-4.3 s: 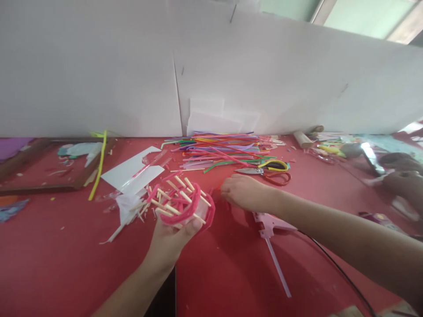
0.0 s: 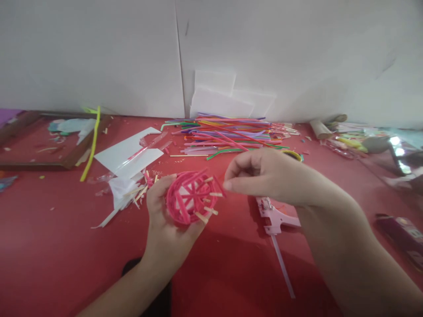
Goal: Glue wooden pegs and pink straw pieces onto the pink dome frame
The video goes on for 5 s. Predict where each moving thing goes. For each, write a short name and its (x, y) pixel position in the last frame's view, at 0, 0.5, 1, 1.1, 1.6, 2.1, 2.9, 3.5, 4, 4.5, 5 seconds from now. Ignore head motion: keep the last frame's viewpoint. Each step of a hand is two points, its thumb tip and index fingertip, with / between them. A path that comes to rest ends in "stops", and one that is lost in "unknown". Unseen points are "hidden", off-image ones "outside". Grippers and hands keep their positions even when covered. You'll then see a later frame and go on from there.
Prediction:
pink dome frame with wooden pegs: (191, 198) (191, 192) (196, 191) (194, 190) (195, 198) stops
pink hot glue gun: (272, 217) (272, 217) (303, 222) (302, 221) (300, 218) (285, 217) (283, 216) (281, 215) (284, 221) stops
short pink straw piece: (219, 186) hidden hidden hidden (205, 170) (209, 172) stops
left hand: (205, 209)/(175, 180) (206, 207)/(193, 186) (211, 205)/(199, 183) (212, 207)/(194, 182) (212, 213)/(182, 177) stops
right hand: (228, 184)/(232, 183) (298, 210)/(288, 194) (303, 223)/(301, 200) unknown

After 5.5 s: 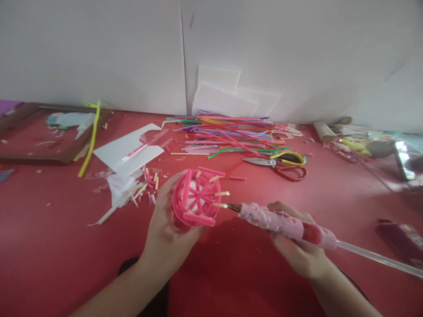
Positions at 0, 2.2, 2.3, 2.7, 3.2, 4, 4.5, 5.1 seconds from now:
pink dome frame with wooden pegs: (196, 198) hidden (228, 249) (225, 239) (222, 235) (225, 236) stops
pink hot glue gun: (284, 225) (301, 240) stops
short pink straw piece: (211, 172) hidden (243, 227) (236, 215) (221, 209) (220, 212) stops
short pink straw piece: hidden (213, 184) (213, 182) (219, 169) (265, 207) (249, 220) (247, 220) (250, 223)
right hand: (273, 232)/(277, 236) (217, 187)/(209, 187) (217, 182)/(209, 184) (221, 175)/(218, 177) (258, 202)/(267, 203) (244, 217)/(253, 217) (247, 221)/(256, 220) (245, 229)/(261, 220)

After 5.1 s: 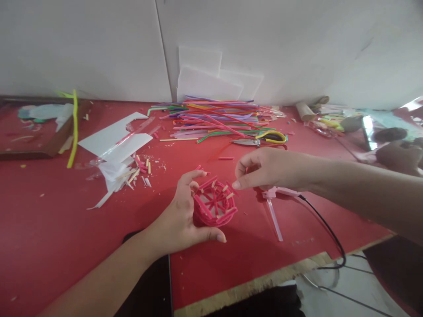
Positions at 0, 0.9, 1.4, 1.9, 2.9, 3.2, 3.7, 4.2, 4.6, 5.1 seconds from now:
left hand: (226, 238)/(205, 174) (227, 239)/(206, 174) (227, 239)/(205, 174) (227, 241)/(206, 173) (227, 238)/(205, 172) (224, 264)/(200, 163) (172, 264)/(153, 235) (158, 231)/(148, 210) (164, 165)/(174, 164) (163, 169)/(171, 173)
right hand: (229, 192)/(243, 185) (232, 189)/(244, 186) (239, 191)/(240, 193) (233, 192)/(241, 193) (235, 190)/(241, 192) (265, 150)/(277, 161) (274, 161)/(276, 172) (267, 164)/(268, 173) (266, 165)/(264, 169) (255, 175)/(249, 176)

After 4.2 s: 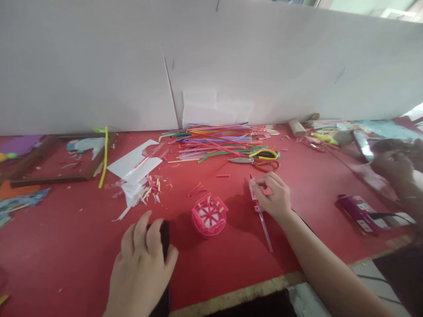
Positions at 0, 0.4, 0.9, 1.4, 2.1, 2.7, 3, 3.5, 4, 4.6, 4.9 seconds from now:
left hand: (166, 239)/(159, 221) (172, 185)/(179, 183) (171, 187)/(177, 190) (174, 206)/(189, 195) (174, 214)/(190, 198) (174, 213)/(190, 199) (174, 213)/(190, 198) (173, 213)/(190, 198) (166, 190)/(172, 183) (167, 232)/(166, 211) (184, 238)/(182, 206)
right hand: (256, 181)/(257, 189) (255, 182)/(253, 186) (241, 192)/(236, 193) (244, 208)/(238, 203) (241, 214)/(231, 209) (242, 213)/(228, 210) (242, 214)/(229, 210) (241, 216)/(229, 209) (240, 216)/(235, 205) (243, 214)/(241, 201) (240, 212)/(234, 204)

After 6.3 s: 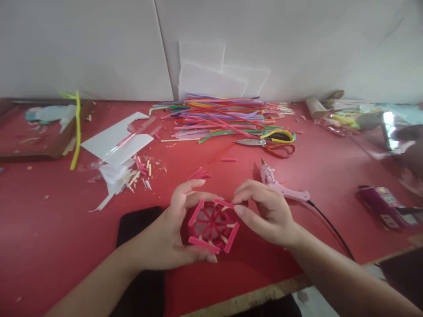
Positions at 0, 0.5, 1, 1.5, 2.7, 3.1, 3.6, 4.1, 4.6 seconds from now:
left hand: (216, 263)/(207, 186) (218, 274)/(213, 190) (217, 276)/(213, 191) (217, 279)/(214, 198) (216, 277)/(215, 202) stops
right hand: (235, 206)/(234, 210) (234, 207)/(234, 216) (233, 206)/(234, 217) (229, 206)/(232, 216) (228, 208)/(231, 221) stops

